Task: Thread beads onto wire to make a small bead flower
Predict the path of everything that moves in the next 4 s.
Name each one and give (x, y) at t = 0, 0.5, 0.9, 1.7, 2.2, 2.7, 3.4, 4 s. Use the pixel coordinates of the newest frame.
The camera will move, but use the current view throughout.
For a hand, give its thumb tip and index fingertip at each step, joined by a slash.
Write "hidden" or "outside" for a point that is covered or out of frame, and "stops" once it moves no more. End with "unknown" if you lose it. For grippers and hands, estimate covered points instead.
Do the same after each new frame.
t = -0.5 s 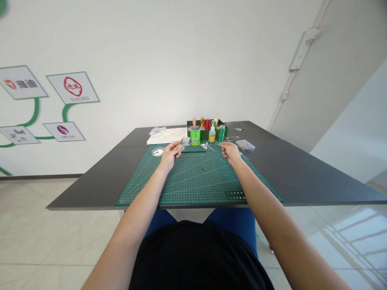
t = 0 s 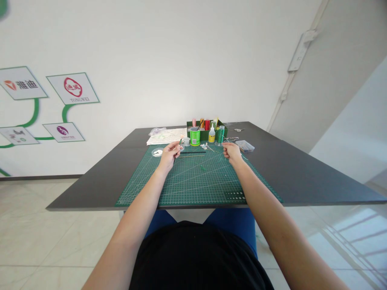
small pale bead flower on a green wire stem: (181, 139) (181, 139) (180, 139) (185, 140) (189, 143) (192, 145) (189, 143) (192, 153)
left hand: (182, 147)/(180, 143) (181, 147)/(179, 142) (181, 147)/(179, 142) (184, 149)/(183, 144) (188, 152)/(187, 148) stops
right hand: (220, 146)/(222, 144) (223, 145)/(225, 144) (226, 144)/(228, 143) (222, 144)/(224, 138) (199, 156)/(196, 144) (194, 160)/(191, 149) (196, 157)/(192, 155) (196, 159)/(191, 157)

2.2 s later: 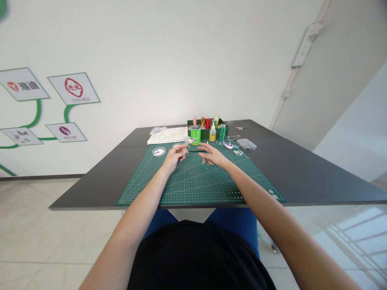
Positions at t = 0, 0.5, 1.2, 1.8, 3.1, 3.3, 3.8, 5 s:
small pale bead flower on a green wire stem: (189, 142) (193, 144) (190, 142) (192, 152) (201, 160) (202, 161) (206, 164) (202, 152)
left hand: (188, 151)/(188, 147) (190, 153)/(190, 149) (188, 151)/(187, 147) (190, 153)/(189, 149) (193, 162)/(196, 162) (194, 164)/(197, 163) (198, 166)/(199, 165) (196, 159)/(196, 156)
right hand: (199, 155)/(197, 143) (194, 159)/(191, 148) (197, 156)/(192, 154) (196, 158)/(191, 156) (203, 153)/(196, 153) (204, 151)/(198, 151) (204, 150)/(198, 148) (201, 155)/(199, 155)

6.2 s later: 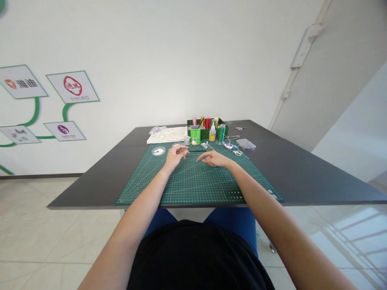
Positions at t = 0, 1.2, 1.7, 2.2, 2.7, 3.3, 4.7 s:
small pale bead flower on a green wire stem: (193, 143) (191, 145) (195, 150) (200, 158) (203, 161) stops
left hand: (189, 152)/(188, 148) (186, 153)/(187, 150) (189, 156)/(190, 154) (193, 161)/(195, 160) (195, 164)/(197, 163) (196, 165)/(197, 164) (199, 166)/(199, 164)
right hand: (201, 161)/(197, 162) (200, 166)/(195, 168) (203, 162)/(196, 163) (204, 159)/(197, 158) (205, 156)/(198, 154) (204, 153)/(197, 151) (201, 154)/(196, 153)

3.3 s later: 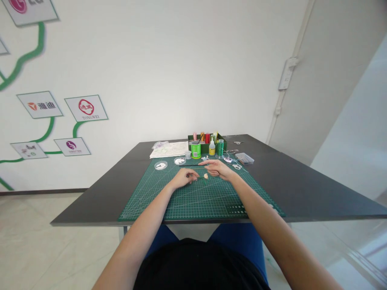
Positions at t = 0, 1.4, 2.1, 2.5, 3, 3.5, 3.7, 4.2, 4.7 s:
small pale bead flower on a green wire stem: (205, 176) (207, 176) (206, 164) (200, 166) (201, 172) (199, 167) (197, 163) (182, 162) (196, 164)
left hand: (198, 179)/(199, 178) (201, 180)/(200, 178) (199, 170)/(199, 168) (192, 173)/(195, 171) (192, 176)/(200, 173) (192, 173)/(196, 169) (192, 172)/(194, 167) (182, 166)/(181, 160) (190, 171)/(193, 167)
right hand: (205, 168)/(198, 165) (202, 169)/(197, 167) (201, 172)/(199, 172) (200, 176)/(195, 172) (203, 173)/(198, 166) (211, 165)/(207, 163) (212, 165)/(210, 163) (218, 163)/(218, 160) (208, 167)/(206, 154)

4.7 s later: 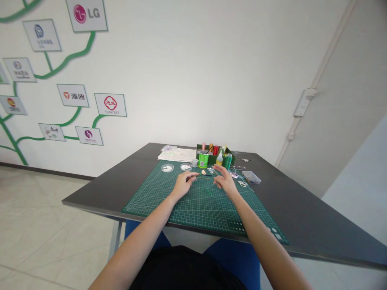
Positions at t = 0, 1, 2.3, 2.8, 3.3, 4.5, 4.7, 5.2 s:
small pale bead flower on a green wire stem: (203, 172) (201, 175) (206, 184) (209, 189) (212, 193) (214, 195) (213, 194) (209, 179)
left hand: (195, 178)/(199, 175) (193, 179)/(198, 176) (196, 186)/(201, 186) (200, 189)/(204, 189) (203, 193)/(206, 192) (205, 196)/(207, 195) (206, 196)/(207, 194) (203, 186)/(202, 184)
right hand: (214, 178)/(214, 164) (202, 186)/(197, 186) (207, 182)/(201, 181) (208, 179)/(202, 177) (209, 178)/(203, 177) (211, 176)/(205, 175) (208, 179)/(202, 177) (205, 184)/(201, 182)

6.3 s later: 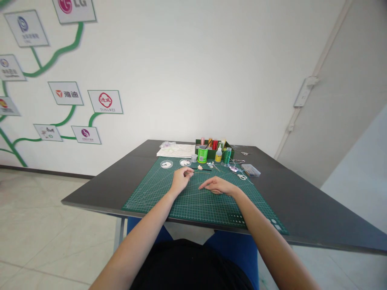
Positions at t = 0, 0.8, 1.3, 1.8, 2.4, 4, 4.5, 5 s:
small pale bead flower on a green wire stem: (200, 168) (203, 182) (210, 189) (211, 184) (209, 181) (194, 160) (185, 159) (171, 151)
left hand: (192, 174)/(194, 172) (196, 183)/(200, 184) (201, 188)/(204, 189) (202, 185)/(204, 185) (202, 182)/(204, 181) (190, 169)/(190, 164) (184, 166)/(183, 161) (171, 158)/(169, 156)
right hand: (204, 188)/(199, 190) (207, 184)/(199, 185) (207, 179)/(201, 178) (207, 177)/(201, 177) (209, 183)/(200, 179) unknown

